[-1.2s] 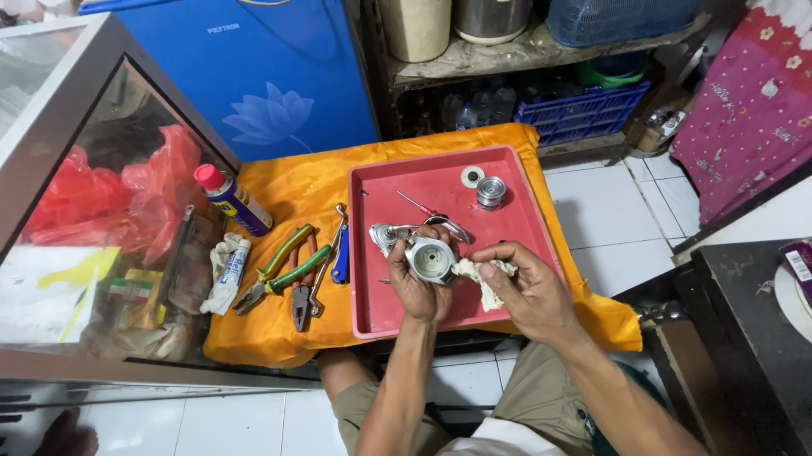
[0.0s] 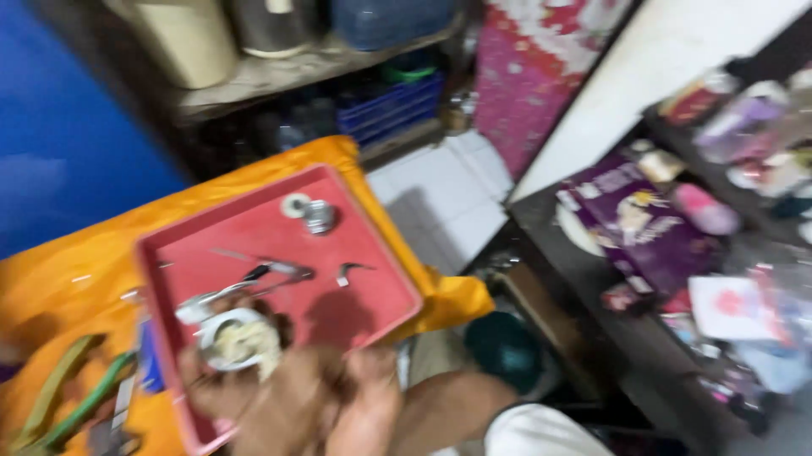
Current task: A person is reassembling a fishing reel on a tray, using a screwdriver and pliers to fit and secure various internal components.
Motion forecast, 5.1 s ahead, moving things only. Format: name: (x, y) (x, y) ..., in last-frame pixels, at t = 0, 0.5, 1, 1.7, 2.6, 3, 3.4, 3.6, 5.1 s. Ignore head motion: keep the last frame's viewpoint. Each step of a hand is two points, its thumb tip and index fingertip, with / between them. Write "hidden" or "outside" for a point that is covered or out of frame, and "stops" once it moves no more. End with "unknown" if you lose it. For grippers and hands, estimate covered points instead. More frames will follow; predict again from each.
crumpled white cleaning rag: (249, 345) (260, 335) (263, 339) (279, 333) (306, 300) (256, 343) (263, 343) (267, 333) (316, 288)
left hand: (199, 351)/(222, 307) (202, 334)/(237, 292) (205, 344)/(235, 300) (214, 334)/(259, 297) (183, 340)/(224, 314) (203, 330)/(245, 301) (227, 328)/(259, 304) (221, 336)/(254, 305) (190, 333)/(243, 309)

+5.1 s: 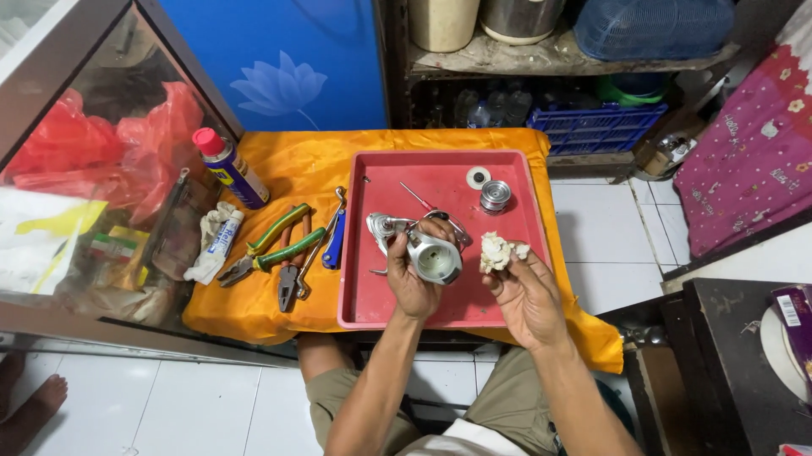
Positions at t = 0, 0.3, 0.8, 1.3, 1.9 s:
crumpled white cleaning rag: (499, 252) (497, 262) (445, 266) (455, 252) (466, 235)
left hand: (402, 235)/(444, 238) (400, 240)/(443, 246) (406, 237)/(448, 237) (416, 230)/(455, 229) (415, 224)/(454, 230)
right hand: (513, 256)/(503, 245) (512, 262)/(510, 244) (463, 278)/(458, 269) (453, 283)/(447, 270) (481, 259)/(476, 244)

